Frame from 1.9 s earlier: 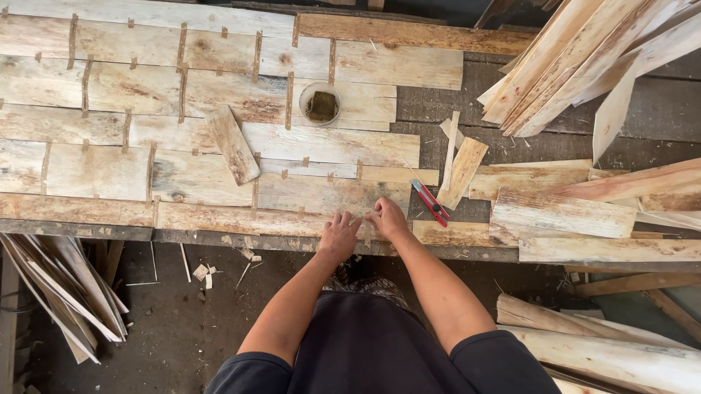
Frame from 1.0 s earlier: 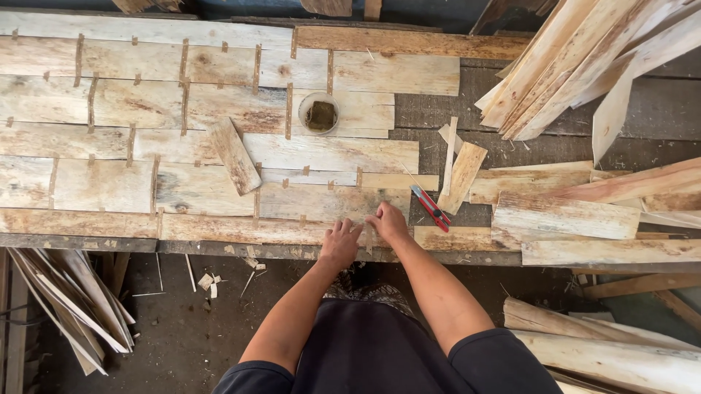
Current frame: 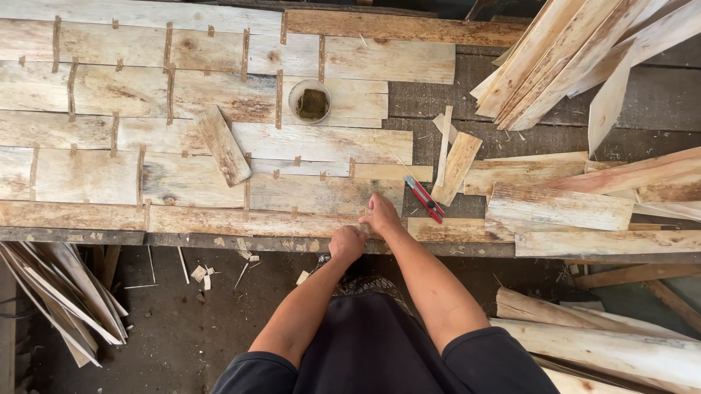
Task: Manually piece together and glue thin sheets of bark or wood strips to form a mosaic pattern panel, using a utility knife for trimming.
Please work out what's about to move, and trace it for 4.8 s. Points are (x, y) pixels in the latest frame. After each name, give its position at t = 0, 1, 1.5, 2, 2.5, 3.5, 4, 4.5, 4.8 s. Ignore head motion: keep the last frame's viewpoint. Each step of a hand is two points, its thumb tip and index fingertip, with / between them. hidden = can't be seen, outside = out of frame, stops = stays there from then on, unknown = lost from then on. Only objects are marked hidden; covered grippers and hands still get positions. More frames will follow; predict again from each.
left hand: (363, 235)/(360, 238) (369, 241)/(361, 240) (370, 240)/(363, 241) (355, 240)/(358, 235) (336, 231)/(337, 219) (337, 235)/(336, 227) (341, 239)/(344, 231) stops

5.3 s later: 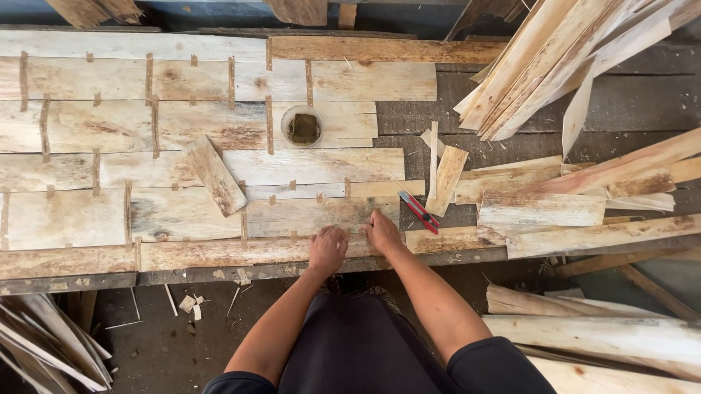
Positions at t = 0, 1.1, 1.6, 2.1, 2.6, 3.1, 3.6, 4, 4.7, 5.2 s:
short yellowish veneer piece: (447, 181) (447, 181) (448, 178) (451, 175) (401, 205) (411, 199) (438, 184) stops
left hand: (345, 240)/(343, 238) (371, 231)/(371, 229) (377, 251)/(380, 228) (381, 253)/(382, 232) (392, 226)/(388, 227) (387, 228)/(384, 227) (377, 231)/(373, 235) (336, 224)/(332, 231) (227, 218)/(212, 211) (230, 207)/(219, 202)
right hand: (362, 226)/(374, 222) (430, 208)/(449, 202) (430, 206)/(451, 196) (453, 197)/(452, 197) (410, 225)/(407, 225) (422, 217)/(418, 215) (429, 209)/(431, 215) (375, 213)/(376, 218) (251, 214)/(252, 199) (255, 213)/(260, 214)

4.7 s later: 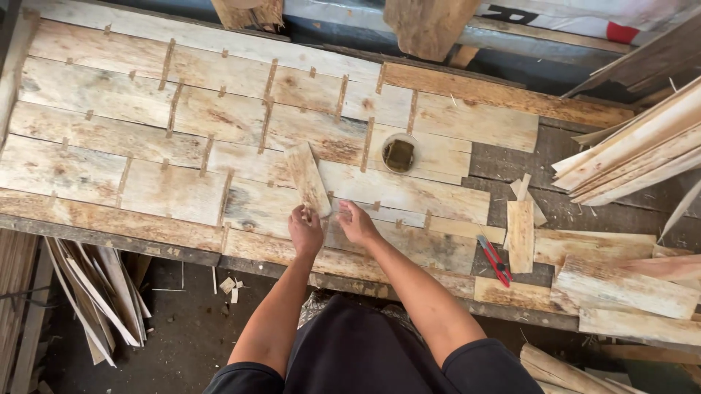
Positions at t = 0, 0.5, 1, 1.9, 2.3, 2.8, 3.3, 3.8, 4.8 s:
short brown-stained veneer piece: (308, 181) (323, 185) (408, 221) (456, 236) stops
left hand: (315, 215)/(302, 205) (321, 206)/(311, 199) (398, 233)/(395, 226) (442, 245)/(435, 236) (445, 245)/(437, 237) (444, 248)/(439, 234) (445, 247)/(441, 231) (446, 247)/(440, 230) (439, 251)/(456, 234)
right hand: (337, 216)/(339, 202) (339, 216)/(341, 217) (413, 248)/(412, 246) (493, 269)/(497, 252) (495, 269)/(499, 252) (495, 269)/(500, 252) (495, 268)/(500, 251) (495, 268)/(499, 251) (489, 268)/(498, 252)

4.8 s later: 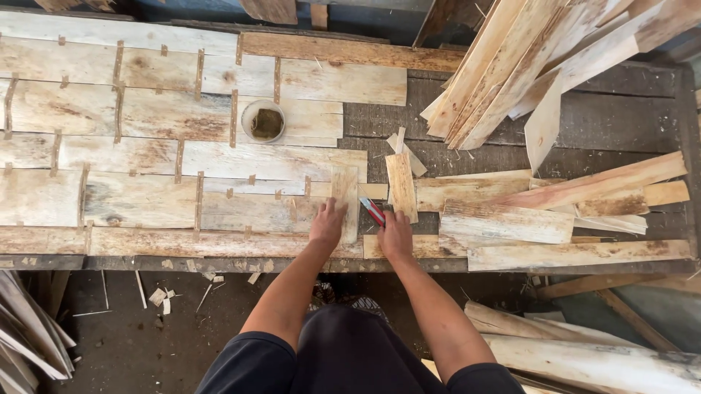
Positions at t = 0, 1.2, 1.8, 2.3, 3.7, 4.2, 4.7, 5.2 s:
red utility knife: (376, 214) (360, 216) (359, 217) (358, 233) (361, 216) (360, 212) (360, 241) (361, 251)
left hand: (331, 223)/(346, 203) (340, 222)/(346, 201) stops
right hand: (381, 230)/(386, 212) (355, 229)/(369, 207) (350, 229)/(363, 207) (353, 245)/(364, 221) (356, 224)/(367, 201) (358, 219)/(366, 199) (357, 246)/(364, 227) (358, 258)/(364, 237)

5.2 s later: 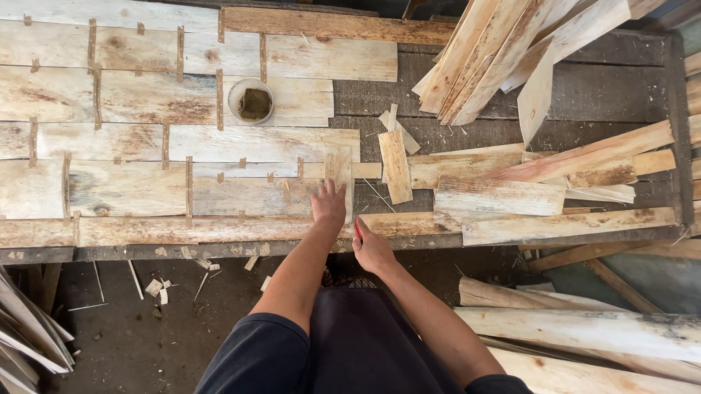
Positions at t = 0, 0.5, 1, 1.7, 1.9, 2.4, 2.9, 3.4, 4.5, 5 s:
red utility knife: (358, 231) (363, 199) (358, 193) (357, 191) (355, 196) (357, 225) (364, 202) (359, 194) (360, 229) (359, 199)
right hand: (355, 238)/(361, 217) (360, 207)/(366, 186) (355, 199)/(362, 180) (356, 197)/(360, 178) (355, 202)/(359, 183) (355, 231)/(360, 211) (361, 209)/(368, 188) (355, 200)/(361, 179) (360, 236)/(363, 216) (356, 205)/(364, 183)

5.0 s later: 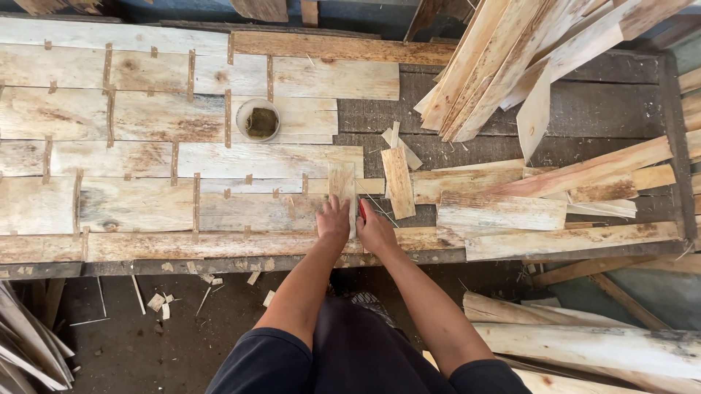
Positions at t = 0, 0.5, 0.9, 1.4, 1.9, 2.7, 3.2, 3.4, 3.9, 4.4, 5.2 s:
red utility knife: (361, 211) (361, 209) (360, 209) (360, 211) (361, 217) (362, 244) (370, 237) (365, 239) stops
right hand: (358, 217)/(366, 196) (357, 216)/(366, 195) (356, 215)/(366, 196) (358, 217)/(365, 197) (358, 224)/(365, 203) (358, 248)/(364, 225) (369, 243)/(372, 224) (363, 246)/(367, 226) stops

